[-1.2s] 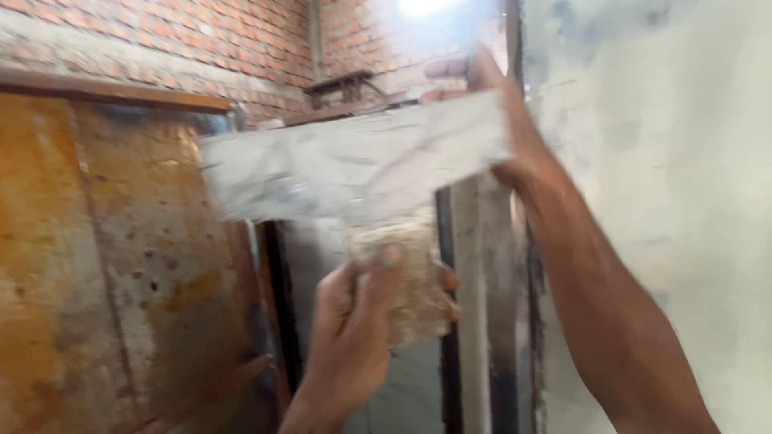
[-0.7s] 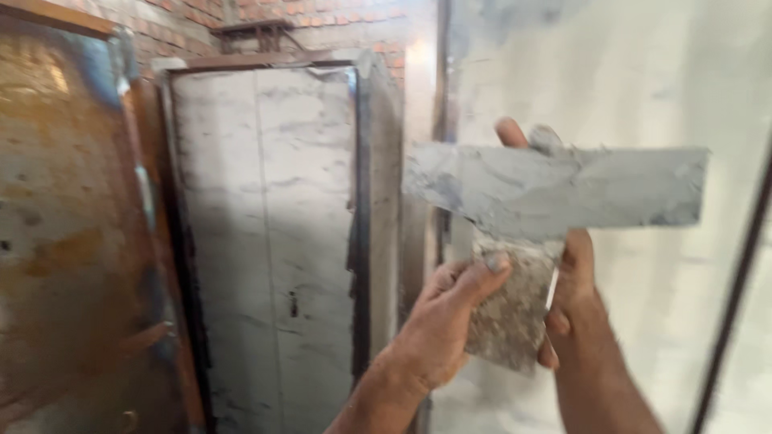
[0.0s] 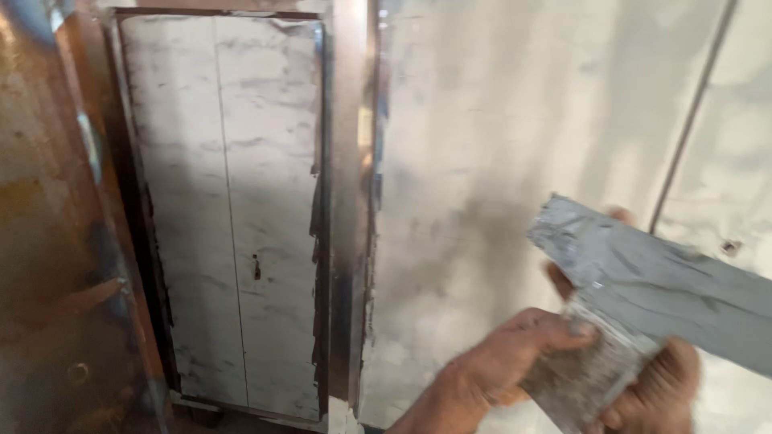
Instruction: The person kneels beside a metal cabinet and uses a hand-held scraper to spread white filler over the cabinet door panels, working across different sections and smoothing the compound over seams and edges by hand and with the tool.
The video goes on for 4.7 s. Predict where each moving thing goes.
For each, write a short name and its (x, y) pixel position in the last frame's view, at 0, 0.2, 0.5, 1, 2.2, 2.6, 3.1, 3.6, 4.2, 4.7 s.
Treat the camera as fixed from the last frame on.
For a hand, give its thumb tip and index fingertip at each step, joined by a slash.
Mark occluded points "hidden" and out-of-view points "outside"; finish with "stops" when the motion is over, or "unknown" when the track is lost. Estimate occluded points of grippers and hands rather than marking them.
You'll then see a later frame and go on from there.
wide T-shaped filler scraper: (627, 311) (603, 233) (595, 22) hidden outside outside outside hidden hidden hidden
left hand: (571, 324)/(590, 350) (571, 275)/(587, 299) (464, 146)/(450, 136) (427, 60)/outside (430, 81)/(393, 23) (428, 78)/(395, 22) (427, 83)/(394, 25) (424, 82)/(390, 23) stops
right hand: (669, 291)/(626, 227) (619, 325)/(596, 259) (573, 116)/(586, 96) outside outside outside outside unknown

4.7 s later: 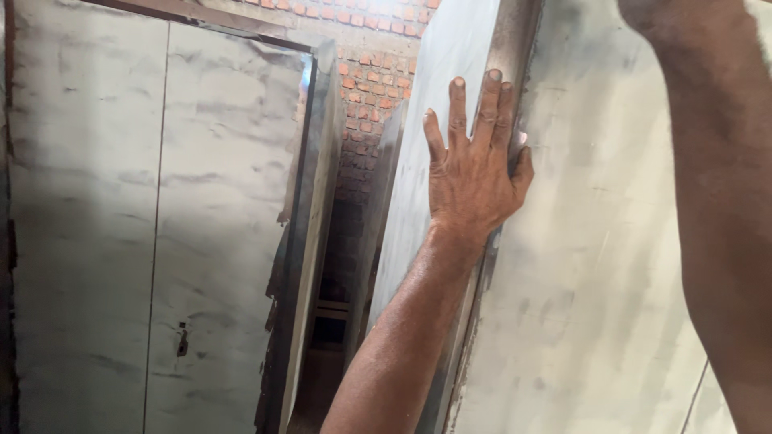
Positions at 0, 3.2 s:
left hand: (526, 147)/(505, 78) (732, 208)/(730, 157)
right hand: (650, 15)/(633, 17) outside

